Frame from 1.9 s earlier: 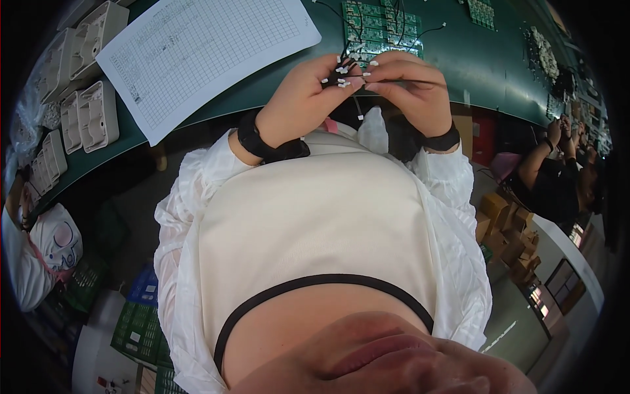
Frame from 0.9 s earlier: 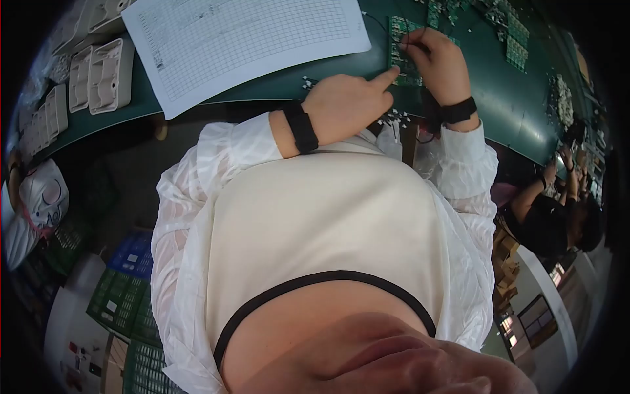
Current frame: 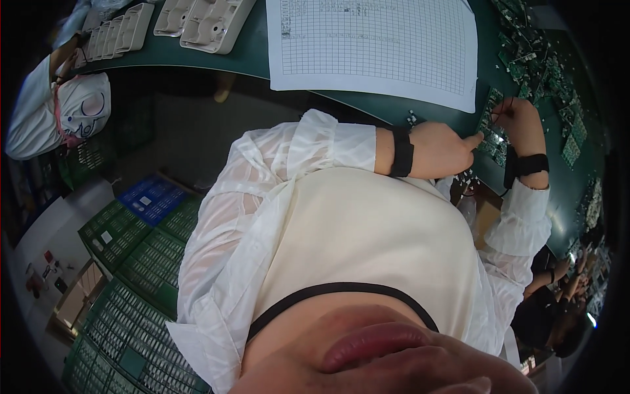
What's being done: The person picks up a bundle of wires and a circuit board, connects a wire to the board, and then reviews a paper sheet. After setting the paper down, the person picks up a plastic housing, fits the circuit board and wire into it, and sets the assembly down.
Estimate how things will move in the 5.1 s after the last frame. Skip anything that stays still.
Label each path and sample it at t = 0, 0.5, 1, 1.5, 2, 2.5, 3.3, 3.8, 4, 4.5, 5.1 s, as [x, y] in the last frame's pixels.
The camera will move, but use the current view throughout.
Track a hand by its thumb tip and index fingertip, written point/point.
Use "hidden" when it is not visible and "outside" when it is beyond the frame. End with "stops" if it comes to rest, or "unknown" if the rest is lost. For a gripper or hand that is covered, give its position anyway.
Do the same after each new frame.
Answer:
bundle of black wires with white connectors: [461, 175] [470, 161] [447, 155] [418, 171] [409, 166] [429, 164] [444, 188] [447, 185] [451, 180] [453, 181] [201, 110]
black wire with white connectors: hidden hidden hidden [466, 168] [467, 162] [490, 178] [493, 172] [536, 188] [534, 185] [524, 135] [508, 110]
left hand: [450, 159]/[445, 154] [459, 163]/[472, 160] [441, 160]/[460, 152] [410, 166]/[441, 168] [399, 162]/[426, 160] [415, 163]/[444, 158] [430, 186]/[458, 182] [436, 180]/[457, 174] [438, 168]/[463, 160] [439, 167]/[466, 161] [222, 91]/[229, 83]
right hand: [498, 118]/[498, 112] [505, 169]/[508, 155] [478, 174]/[480, 167] [477, 166]/[480, 161] [501, 162]/[503, 156] [526, 191]/[530, 185] [518, 163]/[520, 154] [524, 167]/[524, 158] [520, 163]/[521, 154] [507, 129]/[507, 119] [497, 108]/[500, 101]

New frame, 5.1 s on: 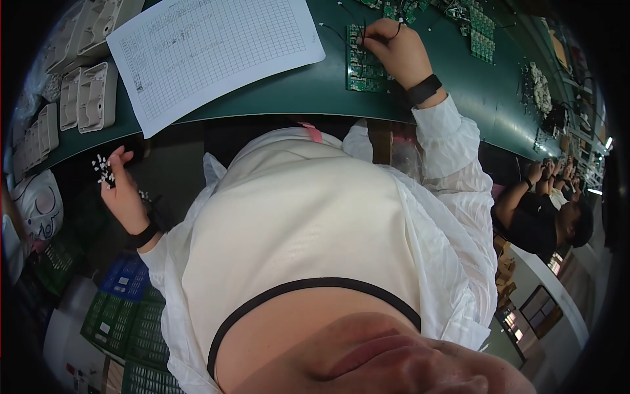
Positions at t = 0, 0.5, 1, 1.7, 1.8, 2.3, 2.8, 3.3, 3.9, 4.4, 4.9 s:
bundle of black wires with white connectors: [110, 175] [136, 152] [143, 131] [47, 189] [44, 180] [53, 148] [71, 106] [306, 93] [294, 75] [273, 68] [319, 80]
black wire with white connectors: hidden hidden hidden hidden hidden hidden hidden hidden [333, 68] [356, 49] [397, 103]
white gridded paper sheet: [212, 51] [214, 55] [208, 49] [44, 91] hidden hidden hidden hidden hidden hidden hidden
left hand: [118, 154]/[123, 144] [148, 132]/[153, 124] [157, 117]/[160, 133] [50, 165]/[52, 169] [39, 158]/[42, 159] [33, 131]/[39, 127] [77, 90]/[86, 69] [330, 104]/[332, 111] [319, 75]/[329, 96] [302, 67]/[314, 76] [348, 100]/[348, 101]
right hand: [369, 40]/[369, 33] [369, 41]/[369, 38] [371, 41]/[369, 36] [378, 48]/[388, 39] [377, 48]/[387, 40] [386, 67]/[390, 59] [355, 72]/[364, 60] [338, 89]/[333, 76] [359, 64]/[358, 45] [409, 51]/[413, 30] [357, 104]/[355, 96]

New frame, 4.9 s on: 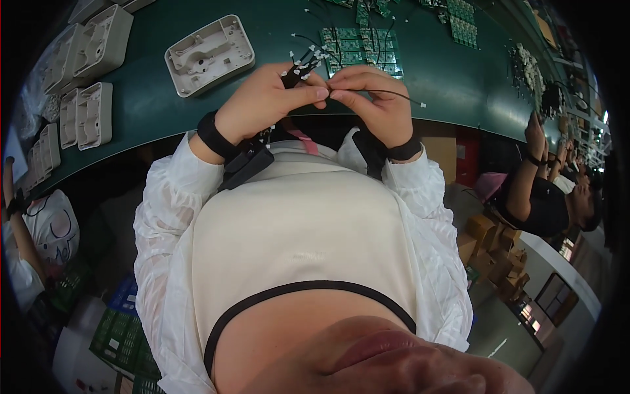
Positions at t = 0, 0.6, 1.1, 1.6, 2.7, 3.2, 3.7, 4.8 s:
bundle of black wires with white connectors: [293, 77] [317, 118] [332, 122] [339, 126] [319, 119] [297, 107] [288, 117] [336, 76]
black wire with white connectors: [377, 91] [409, 60] [356, 26] [357, 37] hidden hidden hidden hidden
large green circuit board panel: [361, 54] [361, 54] [361, 54] [361, 54] [361, 54] [358, 61] [399, 89] [485, 30]
left hand: [324, 93]/[326, 95] [303, 112]/[322, 94] [311, 121]/[335, 92] [309, 117]/[337, 92] [298, 115]/[327, 91] [296, 111]/[321, 92] [290, 121]/[318, 102] [354, 70]/[369, 57]
right hand: [337, 97]/[332, 88] [372, 57]/[374, 51] [344, 29]/[346, 25] [344, 27]/[345, 24] [370, 19]/[372, 14] [400, 70]/[393, 64] [435, 98]/[429, 91] [488, 58]/[483, 60]

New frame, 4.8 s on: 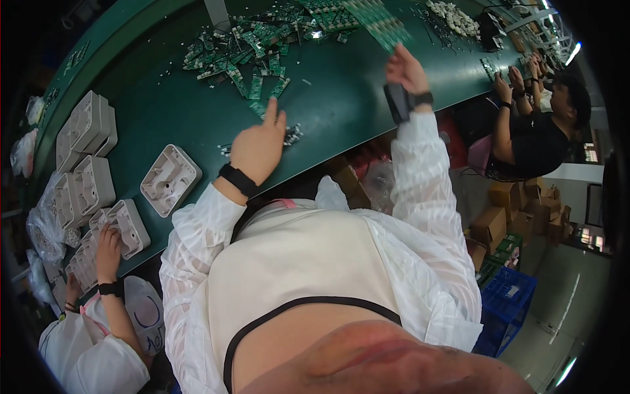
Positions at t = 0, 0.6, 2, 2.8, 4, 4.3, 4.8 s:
bundle of black wires with white connectors: [282, 138] [247, 117] [390, 13] stops
large green circuit board panel: [377, 20] [335, 17] stops
white plastic housing: [171, 180] [171, 180] [157, 152] [223, 169] [180, 215] [185, 212] [217, 191]
small green circuit board with wire: hidden hidden hidden [306, 104] [211, 170] [218, 170] [228, 157]
left hand: [275, 138]/[284, 119] [265, 94]/[287, 104] [189, 180]/[173, 168] [233, 203]/[229, 197] [208, 223]/[166, 195] [212, 219]/[170, 190] [232, 205]/[196, 169]
right hand: [397, 44]/[394, 49] [290, 116]/[281, 106] [364, 34]/[358, 25] [313, 100]/[307, 102] [207, 199]/[203, 195] [210, 201]/[207, 197] [240, 158]/[237, 150]

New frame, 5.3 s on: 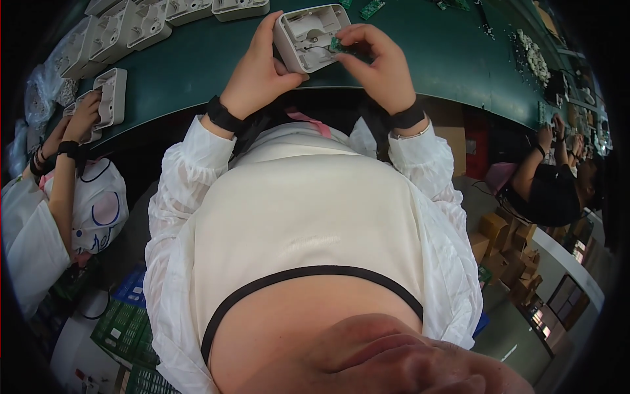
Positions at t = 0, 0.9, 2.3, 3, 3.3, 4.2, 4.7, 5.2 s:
white plastic housing: [314, 38] [311, 40] [520, 85] [520, 78] stops
white plastic housing: hidden [231, 1] outside [320, 46] [314, 49] [320, 44] [327, 39] [304, 38]
small green circuit board with wire: [343, 46] [317, 75] hidden hidden hidden hidden hidden hidden
small green circuit board with wire: hidden hidden hidden hidden [429, 13] [426, 23] [389, 21] [367, 15]
left hand: [301, 77]/[282, 17] [294, 84]/[269, 19] [235, 14]/[225, 11] [294, 97]/[301, 81] [289, 97]/[296, 80] [294, 87]/[282, 14] [311, 84]/[301, 9] [294, 86]/[279, 8]
right hand: [340, 56]/[340, 41] [322, 74]/[322, 65] [523, 102]/[523, 97] outside [434, 21]/[426, 13] [417, 35]/[408, 25] [345, 48]/[341, 41] [317, 51]/[319, 41]

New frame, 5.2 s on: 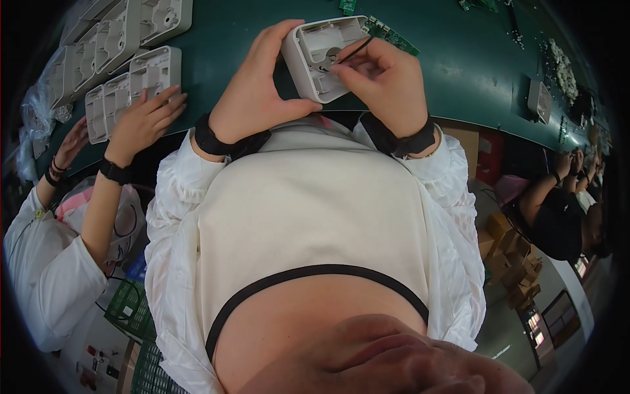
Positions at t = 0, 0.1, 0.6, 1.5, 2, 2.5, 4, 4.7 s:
white plastic housing: [328, 58] [325, 59] [335, 58] [343, 54] [342, 54] [342, 53] [334, 53] [334, 56]
small green circuit board with wire: [392, 36] [384, 34] [361, 39] [368, 62] [364, 91] [357, 93] [371, 39] [359, 44]
left hand: [316, 104]/[303, 25] [313, 105]/[300, 26] [322, 105]/[307, 28] [326, 97]/[314, 27] [329, 97]/[311, 23] [325, 98]/[304, 29] [339, 108]/[306, 30] [340, 98]/[301, 31]
right hand: [339, 70]/[342, 59] [336, 70]/[338, 60] [336, 69]/[339, 59] [368, 83]/[377, 66] [365, 104]/[364, 87] [362, 93]/[362, 82] [363, 56]/[369, 40] [365, 59]/[369, 40]

